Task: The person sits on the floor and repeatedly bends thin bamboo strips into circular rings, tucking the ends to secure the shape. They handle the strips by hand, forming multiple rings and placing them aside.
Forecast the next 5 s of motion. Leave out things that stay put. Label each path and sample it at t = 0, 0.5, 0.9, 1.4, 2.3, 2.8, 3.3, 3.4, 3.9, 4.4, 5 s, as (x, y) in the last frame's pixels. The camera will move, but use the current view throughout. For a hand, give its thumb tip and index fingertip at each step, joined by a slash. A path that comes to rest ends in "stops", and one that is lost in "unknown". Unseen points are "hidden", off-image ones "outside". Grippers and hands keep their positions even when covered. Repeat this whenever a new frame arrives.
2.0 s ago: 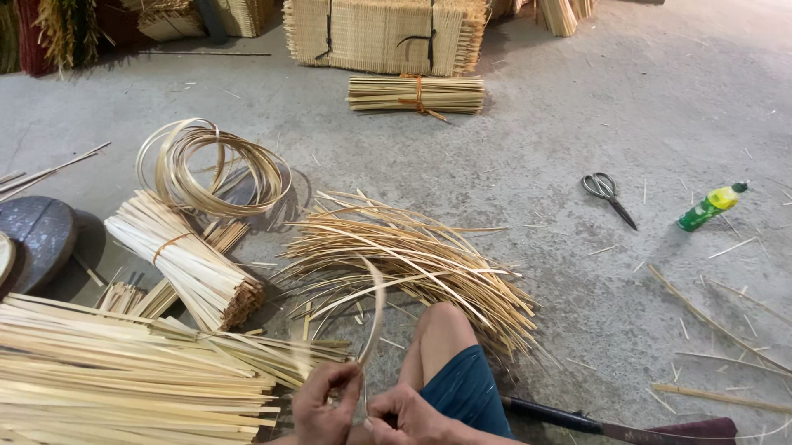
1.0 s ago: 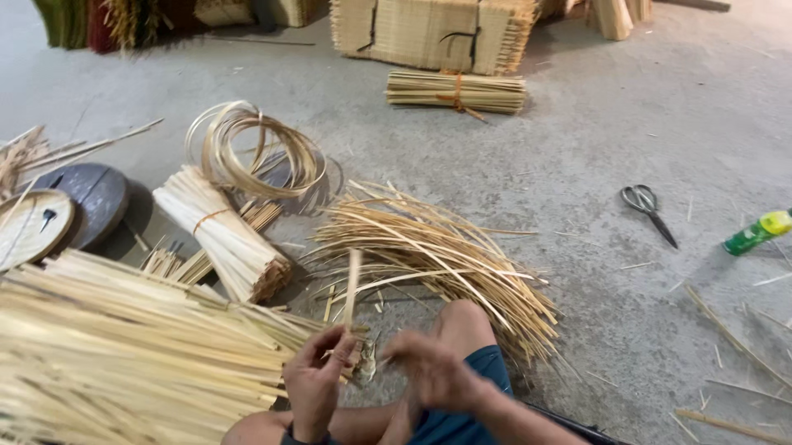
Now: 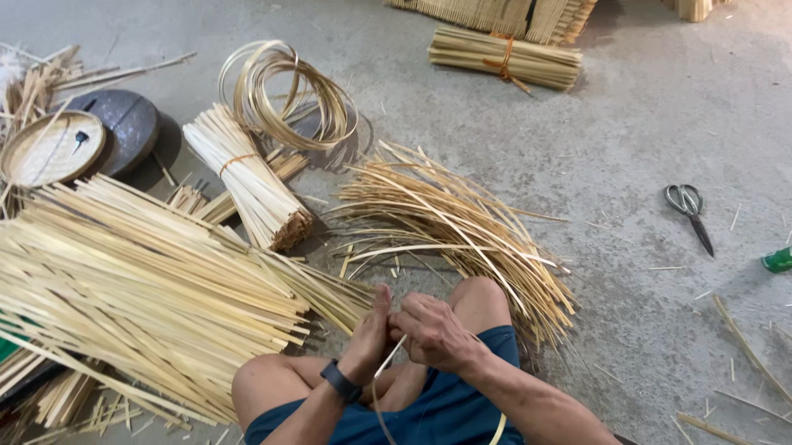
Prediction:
thin bamboo strip: (427, 389) (398, 319) (393, 337) (360, 283) hidden hidden hidden hidden hidden hidden hidden
thin bamboo strip: hidden hidden hidden hidden hidden (477, 242) (341, 318) (346, 325) (374, 338) (426, 345) (401, 356)
left hand: (379, 288)/(394, 335) (337, 284)/(356, 298) (333, 281)/(332, 302) (290, 290)/(302, 311) (160, 419)/(169, 415) (218, 371)/(226, 365) (186, 332)/(206, 305) (164, 337)/(182, 309) (171, 341)/(206, 338) (346, 312)/(350, 329) (393, 317)/(398, 329)
right hand: (398, 333)/(395, 325) (445, 262)/(434, 267) (427, 278)/(414, 290) (430, 287)/(414, 306) (490, 270)/(483, 272) (505, 277)/(511, 277) (485, 321)/(478, 316) (486, 330)/(483, 324) (536, 302)/(537, 293) (475, 277)/(477, 270) (435, 327)/(405, 322)

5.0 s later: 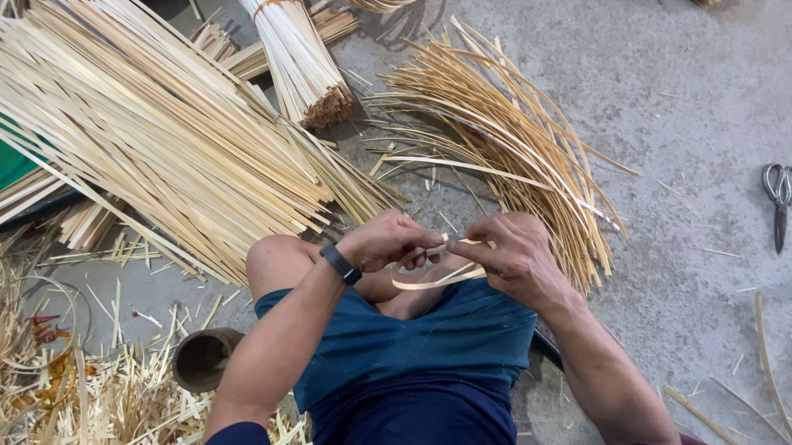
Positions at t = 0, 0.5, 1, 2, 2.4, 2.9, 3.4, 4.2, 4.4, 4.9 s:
thin bamboo strip: (436, 279) (434, 277) (461, 201) (477, 223) (434, 198) (489, 235) (431, 207) (436, 192) (448, 199) (474, 234)
left hand: (437, 237)/(438, 250) (450, 253)/(449, 262) (430, 230)/(439, 235) (437, 253)/(446, 258) (434, 248)/(441, 242) (445, 263)/(450, 271) (426, 259)/(436, 244) (411, 239)/(418, 238) (411, 241)/(419, 241) (430, 261)/(439, 256)
right hand: (481, 260)/(451, 248) (482, 260)/(466, 248) (490, 245)/(485, 230) (441, 228)/(442, 227) (456, 242)/(462, 227) (464, 242)/(464, 246) (436, 268)/(438, 258) (432, 248)/(431, 226) (434, 251)/(435, 246) (435, 232)/(438, 229)

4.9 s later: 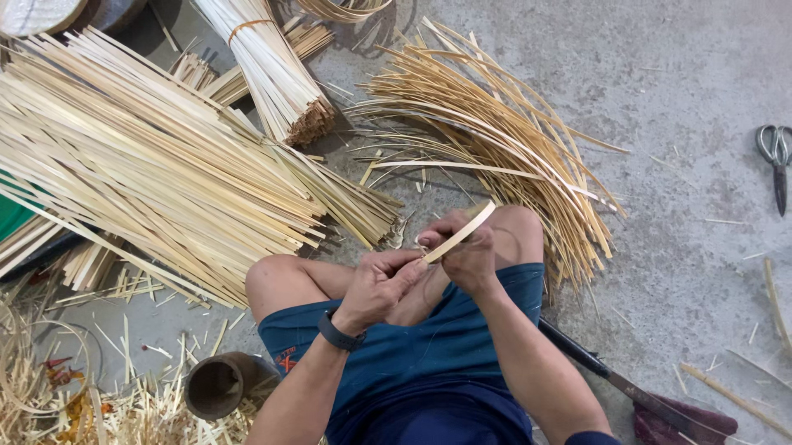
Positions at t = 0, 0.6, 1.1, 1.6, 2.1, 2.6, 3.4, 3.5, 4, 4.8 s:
thin bamboo strip: (460, 232) (430, 212) (453, 234) (453, 215) (405, 211) (475, 247) (457, 325) (453, 321) (395, 267) (363, 282)
left hand: (419, 263)/(428, 258) (405, 252)/(413, 256) (423, 268)/(432, 258) (416, 252)/(425, 260) (416, 255)/(422, 242) (427, 243)/(425, 227) (418, 259)/(420, 251) (415, 252)/(416, 247) (416, 250)/(420, 249) (417, 248)/(422, 256)
right hand: (422, 234)/(424, 231) (441, 273)/(437, 273) (413, 246)/(417, 252) (444, 247)/(438, 249) (428, 255)/(430, 250) (435, 240)/(427, 234) (420, 234)/(419, 226) (426, 248)/(420, 234) (443, 258)/(434, 248) (432, 256)/(433, 256)

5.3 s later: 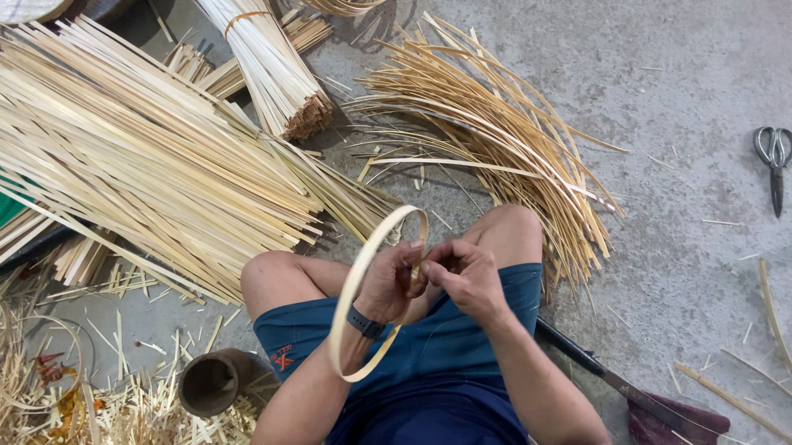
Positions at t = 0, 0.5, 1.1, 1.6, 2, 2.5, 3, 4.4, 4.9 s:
thin bamboo strip: (376, 290) (421, 317) (485, 236) (500, 238) (494, 235) (498, 229) (498, 231) (416, 239) (423, 271)
left hand: (412, 242)/(417, 259) (431, 248)/(428, 260) (451, 243)/(452, 233) (458, 247)/(461, 237) (457, 245)/(462, 235) (460, 244)/(464, 233) (457, 249)/(463, 238) (385, 217)/(377, 216) (393, 242)/(396, 236)
right hand: (427, 264)/(427, 261) (437, 268)/(445, 245) (467, 244)/(458, 253) (469, 260)/(466, 274) (475, 255)/(466, 267) (470, 251)/(465, 256) (460, 255)/(465, 274) (439, 224)/(441, 231) (423, 260)/(423, 245)

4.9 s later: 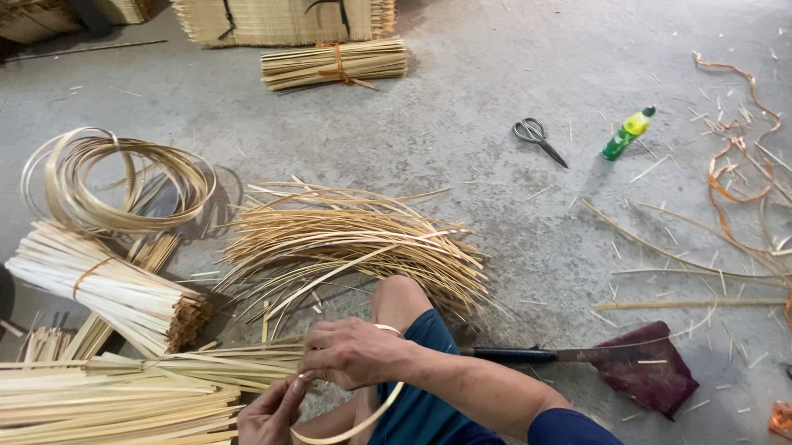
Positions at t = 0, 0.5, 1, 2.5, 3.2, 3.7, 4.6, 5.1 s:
thin bamboo strip: (349, 389) (384, 393) (376, 385) outside hidden hidden hidden hidden
thin bamboo strip: (353, 260) (353, 260) (353, 260) (353, 260) (353, 260) (345, 266) (321, 311) (251, 400)
left hand: (298, 383)/(301, 376) (272, 353)/(311, 387) (279, 350)/(304, 382) (205, 397)/(200, 399) (258, 380)/(264, 380) (259, 379)/(261, 379) outside/(99, 434) outside
right hand: (306, 382)/(299, 369) (308, 395)/(313, 382) (306, 372)/(313, 358) (344, 350)/(344, 354) (355, 321)/(360, 322) (370, 260)/(367, 255) (342, 311)/(334, 305) (423, 273)/(424, 264)

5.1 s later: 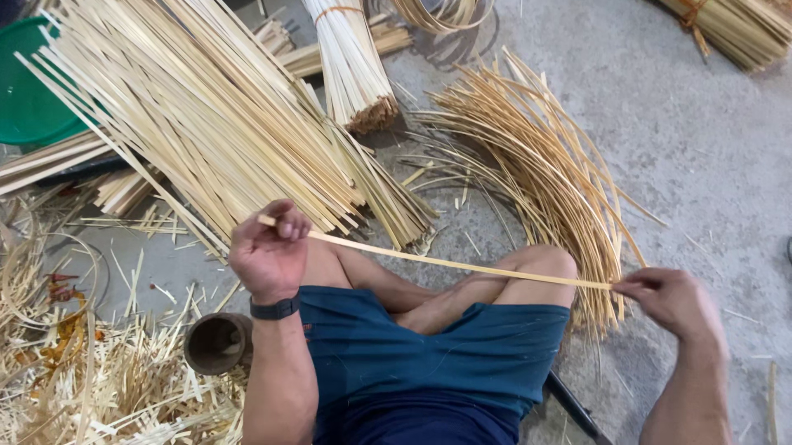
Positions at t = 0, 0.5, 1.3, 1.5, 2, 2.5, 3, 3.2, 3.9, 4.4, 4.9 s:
thin bamboo strip: (445, 263) (500, 272) (421, 193) stops
narrow greenish bamboo sliver: hidden hidden hidden hidden (392, 173) (433, 223) (393, 242) (404, 242) (422, 231) (410, 268) (376, 286)
left hand: (242, 215)/(279, 208) (316, 216)/(327, 232) (182, 311)/(179, 295) (197, 302)/(187, 290) (250, 296)/(248, 285) (412, 273)/(411, 257) (390, 239)/(394, 229) (399, 250)/(402, 238) (405, 258)/(407, 254) (407, 283)/(407, 283) (373, 295)/(374, 295)
right hand: (617, 287)/(623, 279) (644, 222)/(646, 214) (427, 199)/(428, 193) (427, 197)/(427, 197) (426, 188)/(428, 185) (459, 272)/(456, 268) (416, 302)/(409, 292) (417, 252)/(413, 242) (414, 256)/(415, 258) (435, 238)/(431, 233) (521, 191)/(517, 187)

